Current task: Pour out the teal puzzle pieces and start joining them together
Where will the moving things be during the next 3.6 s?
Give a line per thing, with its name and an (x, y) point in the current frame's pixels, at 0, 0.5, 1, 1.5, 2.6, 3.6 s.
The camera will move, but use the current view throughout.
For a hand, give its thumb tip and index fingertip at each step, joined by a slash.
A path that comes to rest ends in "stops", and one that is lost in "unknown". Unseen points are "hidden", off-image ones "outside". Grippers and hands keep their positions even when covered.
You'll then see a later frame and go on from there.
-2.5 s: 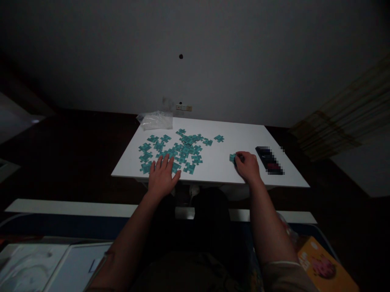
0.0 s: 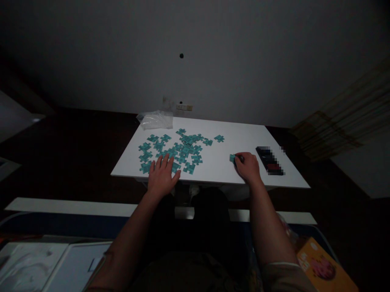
right hand: (236, 157)/(233, 157) (236, 158)/(233, 157) (236, 158)/(233, 157) (217, 152)/(215, 149) (214, 153)/(211, 150) (208, 130)/(205, 128)

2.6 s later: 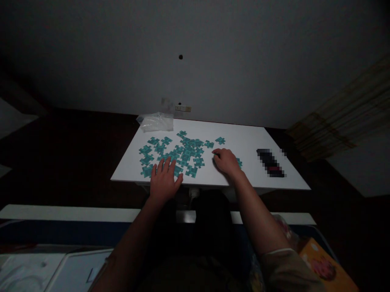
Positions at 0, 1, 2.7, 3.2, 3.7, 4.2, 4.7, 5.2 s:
teal puzzle piece: hidden (204, 135) hidden (214, 135) stops
teal puzzle piece: hidden hidden (199, 138) (241, 150) (234, 159) stops
left hand: (179, 173)/(175, 161) (180, 175)/(176, 162) (178, 173)/(177, 160) (179, 172)/(177, 160) (177, 172)/(175, 160) (177, 172)/(174, 160) (179, 171)/(173, 158) (174, 164)/(168, 153)
right hand: (216, 156)/(212, 152) (209, 132)/(206, 130) (198, 139)/(199, 136) (243, 144)/(242, 147) (238, 155)/(234, 155) stops

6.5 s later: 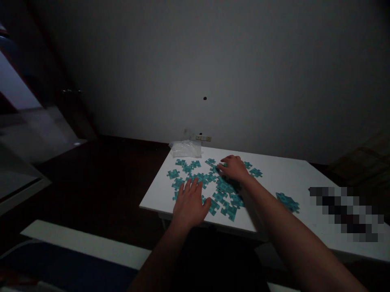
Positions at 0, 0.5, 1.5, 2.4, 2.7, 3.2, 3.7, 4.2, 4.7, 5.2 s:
teal puzzle piece: (222, 166) (225, 166) (231, 166) stops
teal puzzle piece: hidden (220, 162) (286, 195) hidden hidden hidden hidden hidden hidden (317, 209)
right hand: (218, 165)/(220, 162) (217, 163)/(216, 160) (274, 194)/(268, 189) (279, 197)/(271, 191) (279, 197)/(271, 191) (279, 196)/(271, 191) (279, 195)/(272, 191) (280, 196)/(271, 190) (280, 195)/(271, 191) (264, 197)/(257, 185)

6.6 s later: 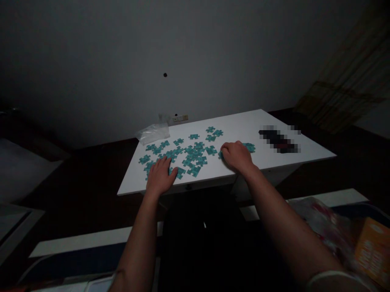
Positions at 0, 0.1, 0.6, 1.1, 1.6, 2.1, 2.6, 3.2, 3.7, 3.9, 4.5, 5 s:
teal puzzle piece: hidden hidden (193, 155) (224, 143) stops
left hand: (176, 167)/(171, 159) (176, 167)/(171, 159) (176, 168)/(171, 159) (176, 168)/(172, 159) (176, 168)/(172, 159) (176, 168)/(172, 159) (177, 169)/(174, 159) (176, 169)/(173, 159) (176, 168)/(173, 159) (175, 168)/(172, 159) (175, 168)/(172, 159) (174, 168)/(164, 154)
right hand: (225, 148)/(221, 152) (227, 150)/(223, 152) (190, 159)/(193, 152) (229, 140)/(225, 137) (225, 146)/(222, 145) (200, 151)/(196, 146) (197, 148)/(195, 143) (204, 143)/(202, 144) (215, 155)/(213, 150) stops

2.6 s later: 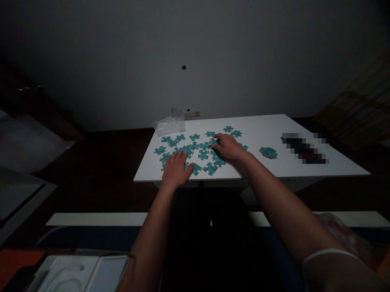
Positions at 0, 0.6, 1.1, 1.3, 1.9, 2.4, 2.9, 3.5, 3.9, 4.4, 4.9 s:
teal puzzle piece: hidden hidden hidden hidden hidden (186, 151) (186, 151) (187, 150) (192, 136) (199, 127) (202, 130)
left hand: (192, 163)/(188, 154) (191, 164)/(187, 154) (190, 163)/(187, 153) (190, 163)/(187, 153) (190, 162)/(186, 154) (189, 162)/(179, 147) (189, 163)/(186, 155) (188, 156)/(184, 150) (188, 139)/(188, 139) (197, 128)/(194, 124) (168, 148)/(172, 147)
right hand: (213, 145)/(211, 140) (221, 142)/(218, 142) (232, 155)/(229, 150) (232, 155)/(229, 151) (232, 155)/(229, 151) stops

